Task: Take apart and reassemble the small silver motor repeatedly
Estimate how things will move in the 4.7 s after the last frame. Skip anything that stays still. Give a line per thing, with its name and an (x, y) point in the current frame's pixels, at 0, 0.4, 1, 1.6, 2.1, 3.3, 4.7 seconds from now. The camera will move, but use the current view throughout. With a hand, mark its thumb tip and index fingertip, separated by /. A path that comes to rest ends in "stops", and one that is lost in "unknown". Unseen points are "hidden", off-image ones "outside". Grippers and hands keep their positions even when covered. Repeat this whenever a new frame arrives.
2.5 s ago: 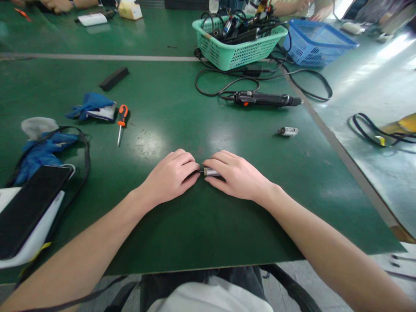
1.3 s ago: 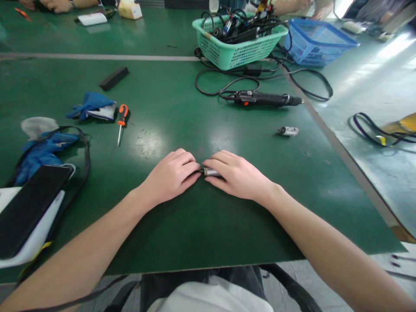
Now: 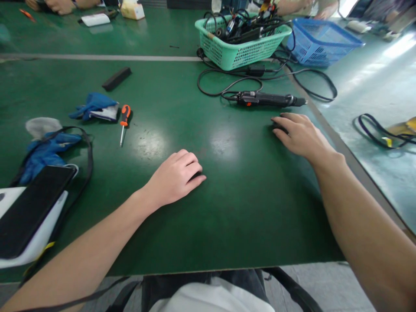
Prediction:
silver cylindrical motor: hidden (284, 127) (218, 147) (217, 148) (219, 150) stops
small silver motor with black end: (291, 133) (288, 133) (262, 143) (219, 161) (217, 174) stops
left hand: (204, 177)/(199, 174) (204, 177)/(199, 174) (201, 174)/(199, 173) (201, 176)/(210, 164) (203, 179)/(210, 165) (203, 177)/(202, 176) (202, 176)/(200, 177)
right hand: (275, 131)/(272, 119) (277, 132)/(276, 119) (213, 161)/(207, 144) (217, 164)/(209, 155) (215, 175)/(214, 171) (211, 178)/(208, 174) (212, 178)/(207, 174)

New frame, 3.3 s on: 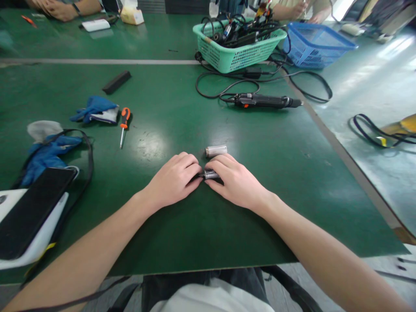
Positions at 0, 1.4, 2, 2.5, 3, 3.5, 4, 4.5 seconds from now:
small silver motor with black end: (211, 175) (213, 175) (214, 173) (214, 174) (214, 174) (213, 174) (229, 169) (292, 136)
right hand: (209, 178)/(205, 174) (210, 178)/(205, 174) (212, 177)/(207, 170) (212, 177)/(207, 170) (212, 177)/(206, 171) (210, 178)/(204, 172) (232, 170)/(222, 169) (288, 138)/(283, 135)

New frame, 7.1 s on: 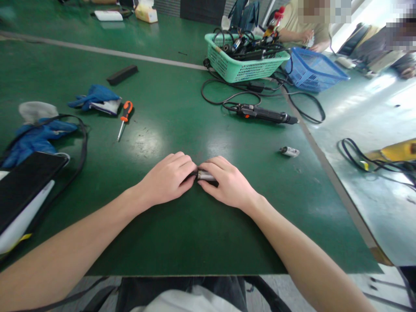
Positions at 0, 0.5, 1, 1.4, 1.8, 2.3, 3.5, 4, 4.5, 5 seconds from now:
silver cylindrical motor: (207, 176) (211, 173) (212, 173) (212, 173) (209, 176) (208, 177) (274, 143) (243, 144) (205, 159) (207, 156)
small silver motor with black end: (290, 152) (290, 152) (290, 152) (290, 152) (290, 152) (290, 152) hidden hidden hidden (226, 165)
left hand: (193, 175)/(192, 176) (193, 175)/(192, 176) (193, 176)/(192, 176) (194, 175)/(192, 176) (195, 176)/(193, 177) (197, 176)/(192, 176) (195, 177)/(190, 175) (195, 177)/(190, 176) (193, 172)/(200, 159) (193, 174)/(202, 157)
right hand: (201, 180)/(198, 173) (206, 177)/(201, 169) (208, 177)/(202, 170) (208, 177)/(201, 171) (204, 181)/(199, 174) (204, 182)/(197, 174) (274, 149)/(274, 134) (247, 150)/(241, 138) (211, 166)/(199, 153) (230, 170)/(220, 161)

